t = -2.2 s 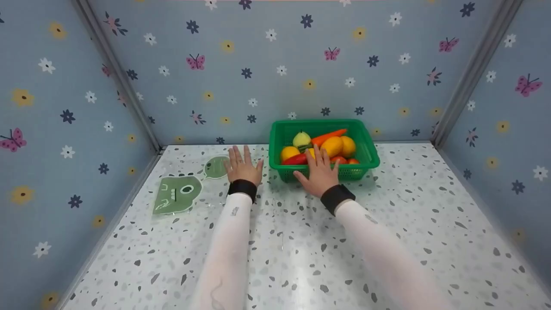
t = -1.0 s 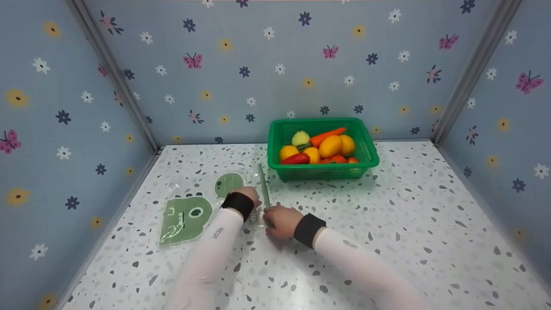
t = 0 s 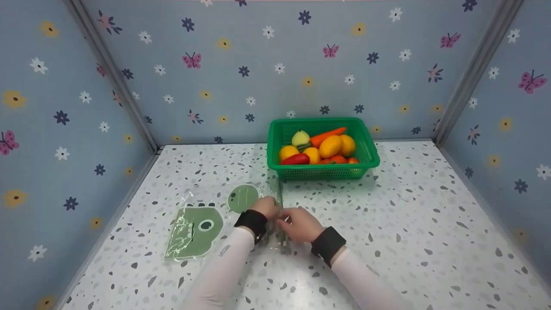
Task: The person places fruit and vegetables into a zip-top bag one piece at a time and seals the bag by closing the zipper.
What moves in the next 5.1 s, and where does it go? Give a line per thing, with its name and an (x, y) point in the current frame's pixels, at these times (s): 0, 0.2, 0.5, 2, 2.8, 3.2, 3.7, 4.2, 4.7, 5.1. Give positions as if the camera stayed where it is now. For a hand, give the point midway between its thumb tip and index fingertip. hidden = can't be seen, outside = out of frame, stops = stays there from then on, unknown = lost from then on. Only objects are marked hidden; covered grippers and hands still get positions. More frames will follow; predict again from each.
clear zip-top bag with green cartoon print: (226, 218) (225, 218) (223, 223) (233, 215) (233, 213) (230, 212) (229, 209) stops
green plastic basket: (322, 149) (322, 149) (322, 149) (322, 149) (322, 148) (322, 148) (330, 163) (340, 177) stops
right hand: (272, 218) (275, 205) (272, 208) (285, 196) (313, 158) (311, 164) (320, 182) (328, 199) (329, 201) (323, 176)

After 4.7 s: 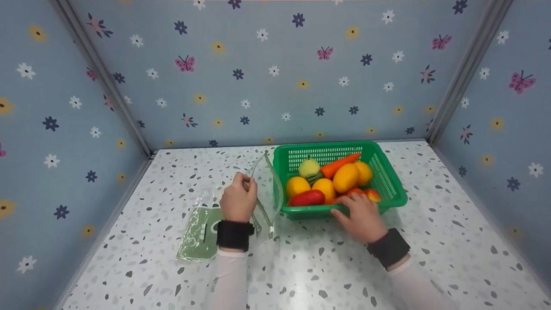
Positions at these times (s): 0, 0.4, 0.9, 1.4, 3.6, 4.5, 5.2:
left hand: (246, 176) (247, 177) (249, 177) (250, 177) (255, 173) stops
right hand: (327, 203) (320, 179) (295, 188) (295, 185) unknown

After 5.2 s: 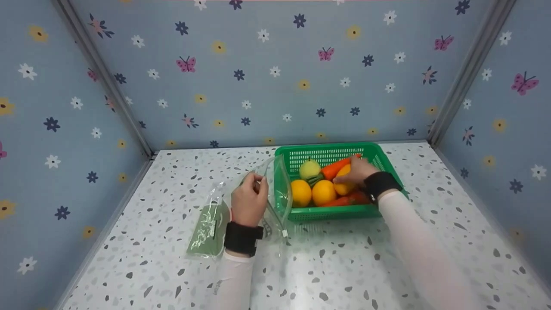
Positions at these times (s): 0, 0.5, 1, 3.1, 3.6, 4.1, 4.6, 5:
yellow mango: (344, 179) (344, 178) (346, 168) (230, 208) (229, 216) hidden hidden hidden
right hand: (337, 165) (339, 163) (339, 155) (249, 183) (244, 186) (250, 191) (267, 168) (297, 155)

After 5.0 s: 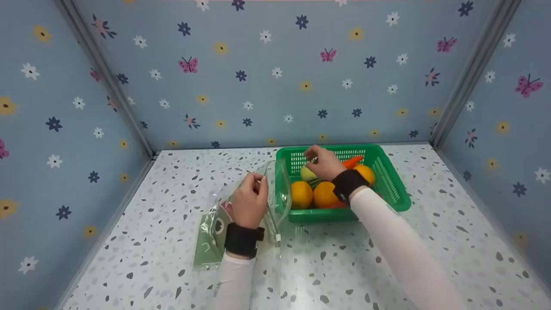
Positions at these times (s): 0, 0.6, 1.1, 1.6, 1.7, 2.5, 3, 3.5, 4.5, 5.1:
orange carrot with green top: (350, 164) (343, 166) (344, 168) (334, 164) (333, 160) (297, 169) (271, 182) (254, 196) (227, 218) (227, 218)
right hand: (299, 156) (320, 170) (322, 170) (318, 160) (318, 154) (301, 150) (259, 179) (242, 190) unknown

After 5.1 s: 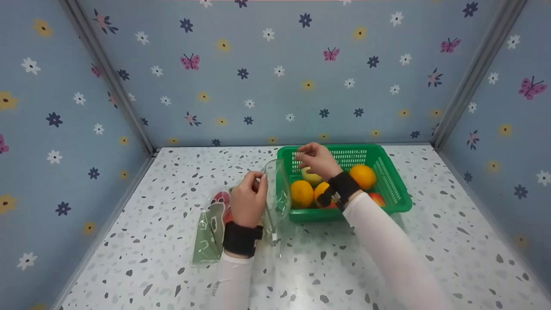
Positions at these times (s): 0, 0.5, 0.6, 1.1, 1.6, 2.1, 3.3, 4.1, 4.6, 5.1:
pale green pear: (310, 174) (310, 174) (310, 173) (308, 174) (308, 174) (309, 163) (272, 189) hidden hidden (225, 207)
right hand: (291, 151) (305, 151) (303, 154) (301, 169) (298, 169) (300, 156) (259, 184) unknown

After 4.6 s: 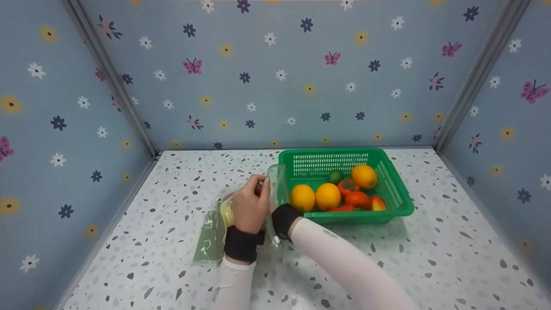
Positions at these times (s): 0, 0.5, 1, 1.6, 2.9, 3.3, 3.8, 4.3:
round orange: (302, 197) (302, 197) (302, 197) (302, 197) (298, 196) (298, 179) (295, 178) (281, 194)

